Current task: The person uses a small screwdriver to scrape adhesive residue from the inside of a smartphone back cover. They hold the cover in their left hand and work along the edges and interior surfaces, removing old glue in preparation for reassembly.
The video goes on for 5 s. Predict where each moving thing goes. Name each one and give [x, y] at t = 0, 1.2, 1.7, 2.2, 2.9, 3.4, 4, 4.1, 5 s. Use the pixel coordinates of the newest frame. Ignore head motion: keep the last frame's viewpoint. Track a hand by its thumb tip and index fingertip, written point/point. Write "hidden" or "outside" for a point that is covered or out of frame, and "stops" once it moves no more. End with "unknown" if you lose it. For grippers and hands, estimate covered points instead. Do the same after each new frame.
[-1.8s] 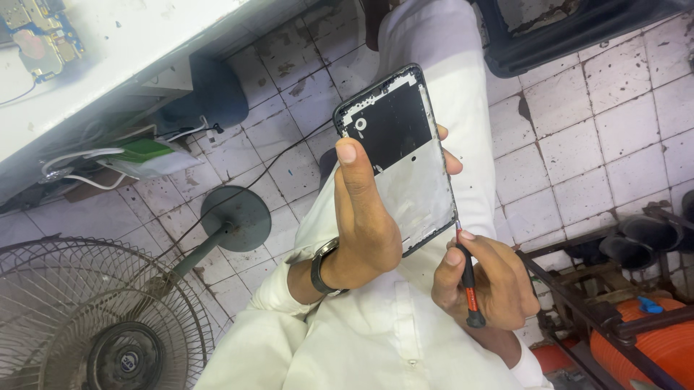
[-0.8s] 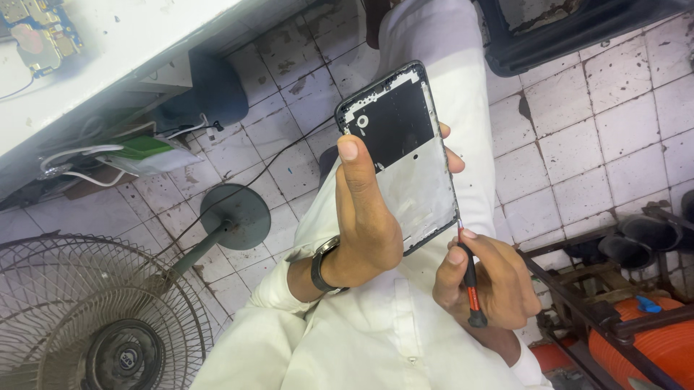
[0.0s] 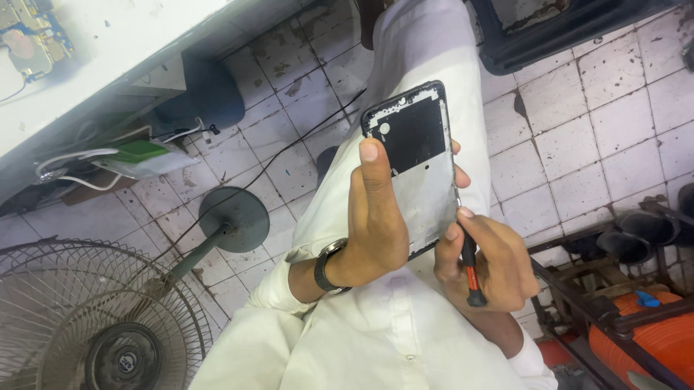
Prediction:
black and silver phone frame: [412, 173] [422, 185] [429, 199] [432, 205] [379, 185] [349, 186] [354, 191] [347, 191] [344, 176]
black and orange screwdriver: [468, 257] [472, 256] [479, 245] [482, 229] [444, 266] [424, 254] [415, 220] [413, 224] [393, 182]
left hand: [356, 145]/[449, 148] [370, 169]/[441, 179] [406, 210]/[399, 173] [405, 205]/[398, 172] [319, 168]/[410, 168] [282, 155]/[393, 159] [338, 200]/[326, 169] [329, 203]/[306, 171] [317, 154]/[345, 181]
right hand: [455, 227]/[469, 218] [460, 215]/[474, 205] [469, 202]/[482, 194] [472, 191]/[485, 183] [433, 209]/[442, 199] [410, 211]/[420, 194] [397, 174]/[404, 168] [398, 187]/[405, 180] [378, 150]/[376, 139]

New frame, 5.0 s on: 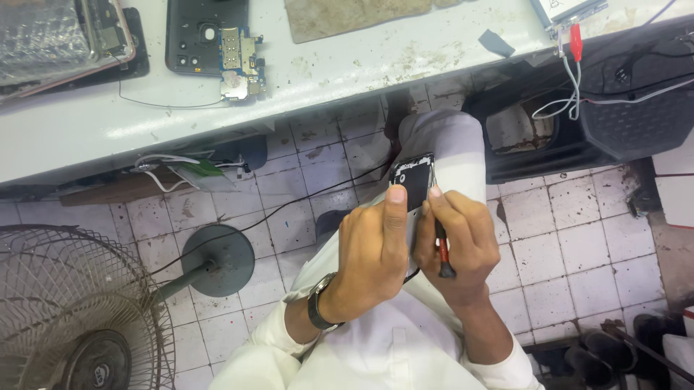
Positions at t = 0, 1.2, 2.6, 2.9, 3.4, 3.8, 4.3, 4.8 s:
black and silver phone frame: [412, 217] [417, 212] [394, 194] [352, 57] outside outside outside outside
black and orange screwdriver: [440, 231] [445, 238] [448, 288] [427, 179] [437, 95] [423, 77] [413, 79] [411, 77]
left hand: [405, 195]/[404, 222] [414, 204]/[407, 174] [366, 160]/[424, 194] [317, 4]/[329, 64] outside outside outside outside
right hand: [430, 204]/[436, 195] [435, 211]/[441, 203] [429, 261]/[432, 253] [409, 150]/[413, 141] [413, 76]/[418, 62] [399, 61]/[400, 48] [388, 52]/[389, 36] [385, 43]/[385, 32]

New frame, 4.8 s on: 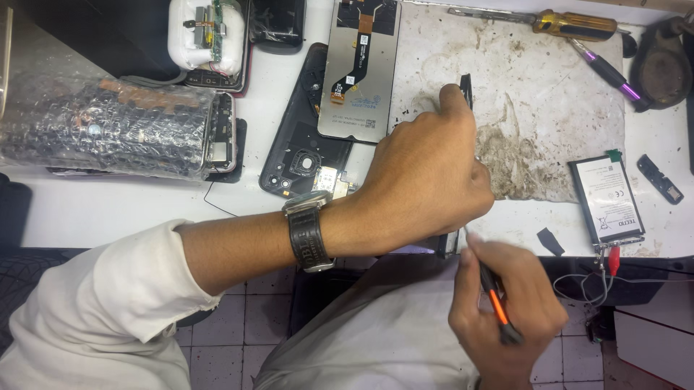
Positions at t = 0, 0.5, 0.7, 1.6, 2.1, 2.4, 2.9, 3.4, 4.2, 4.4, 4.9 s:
black and silver phone frame: [459, 163] [456, 165] [455, 168] [454, 166] [452, 161] [449, 160] [450, 160] [446, 160] stops
black and orange screwdriver: [489, 287] [491, 263] [511, 277] [539, 234] [520, 227] [520, 229] [520, 237] [517, 223] [518, 217] [511, 234] [509, 247]
left hand: [465, 175]/[439, 113] [462, 176]/[438, 117] [463, 176]/[436, 121] [457, 174]/[434, 121] [455, 167]/[428, 110] [454, 165]/[427, 118] [456, 165]/[427, 114] [453, 168]/[425, 116] [457, 161]/[427, 118] [452, 161]/[418, 101] [458, 163]/[418, 114]
right hand: [470, 230]/[476, 226] [473, 231]/[481, 226] [483, 230]/[489, 228] [513, 193]/[507, 189] [499, 187]/[488, 183] [498, 191]/[486, 186] [497, 194]/[488, 189] [480, 185]/[477, 176] [486, 190]/[481, 176] [476, 206]/[476, 184] [476, 211]/[472, 192]

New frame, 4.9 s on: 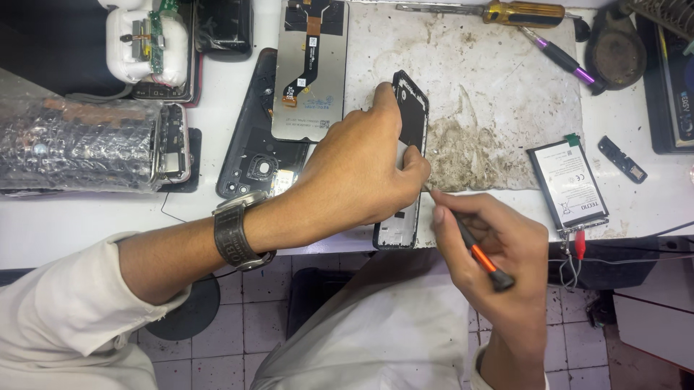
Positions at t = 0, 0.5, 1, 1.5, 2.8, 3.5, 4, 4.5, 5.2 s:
black and orange screwdriver: [468, 241] [461, 243] [457, 244] [471, 234] [439, 249] [439, 227] [446, 244] [474, 196] [485, 143]
left hand: [415, 162]/[378, 116] [413, 163]/[381, 127] [408, 161]/[379, 121] [406, 161]/[380, 118] [405, 164]/[378, 123] [399, 168]/[374, 108] [400, 167]/[374, 118] [416, 157]/[379, 127] [418, 159]/[387, 133]
right hand: [436, 208]/[432, 189] [432, 221]/[436, 195] [427, 225]/[430, 200] [439, 212]/[437, 199] [416, 213]/[423, 201] [419, 202]/[427, 193] [416, 208]/[422, 199] [434, 169]/[433, 162] [446, 130]/[442, 127]

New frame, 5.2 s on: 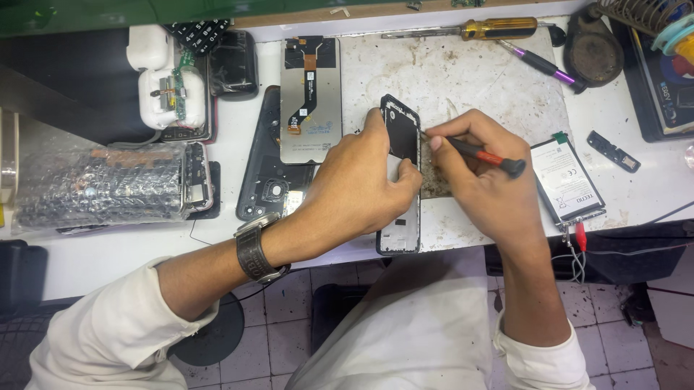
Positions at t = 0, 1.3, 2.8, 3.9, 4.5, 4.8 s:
black and orange screwdriver: [473, 151] [471, 127] [476, 123] [486, 120] [482, 115] [476, 116]
left hand: [411, 169]/[382, 149] [409, 171]/[385, 146] [409, 176]/[379, 153] [409, 167]/[395, 141] stops
right hand: [435, 142]/[432, 140] [436, 120]/[426, 111] [439, 114]/[428, 114] [458, 108]/[442, 115] [453, 102]/[436, 112] [445, 102]/[431, 113]

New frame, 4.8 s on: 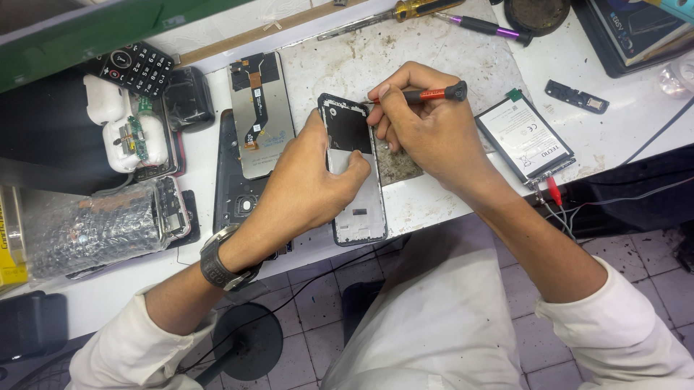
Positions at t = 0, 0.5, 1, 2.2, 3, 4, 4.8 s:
black and orange screwdriver: [416, 96] [419, 96] [421, 98] [424, 101] [423, 103] [426, 104] [427, 107]
right hand: [381, 89]/[372, 103] [383, 87]/[373, 99] [388, 90]/[376, 100] [393, 96]/[386, 106] [388, 97]/[383, 108] [391, 98]/[381, 110] [392, 98]/[385, 113]

